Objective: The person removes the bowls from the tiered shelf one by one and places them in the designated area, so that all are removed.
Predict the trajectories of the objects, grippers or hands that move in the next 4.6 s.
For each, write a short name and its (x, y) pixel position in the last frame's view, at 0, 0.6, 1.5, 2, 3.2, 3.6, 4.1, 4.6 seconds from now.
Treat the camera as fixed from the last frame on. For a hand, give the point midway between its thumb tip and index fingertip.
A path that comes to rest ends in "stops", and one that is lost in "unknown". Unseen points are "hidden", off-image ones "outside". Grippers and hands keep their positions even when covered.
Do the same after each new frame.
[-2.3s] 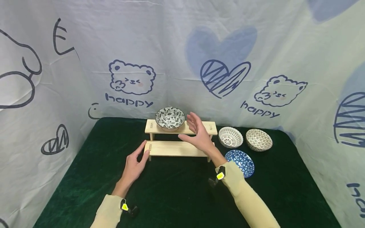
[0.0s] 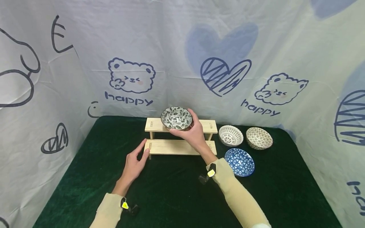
black and white floral bowl: (176, 119) (186, 125) (218, 132) (235, 136) (272, 155) (273, 162) (270, 165) (270, 165)
right hand: (179, 119) (189, 124) (218, 132) (235, 136) (268, 154) (269, 159) (268, 163) (268, 163)

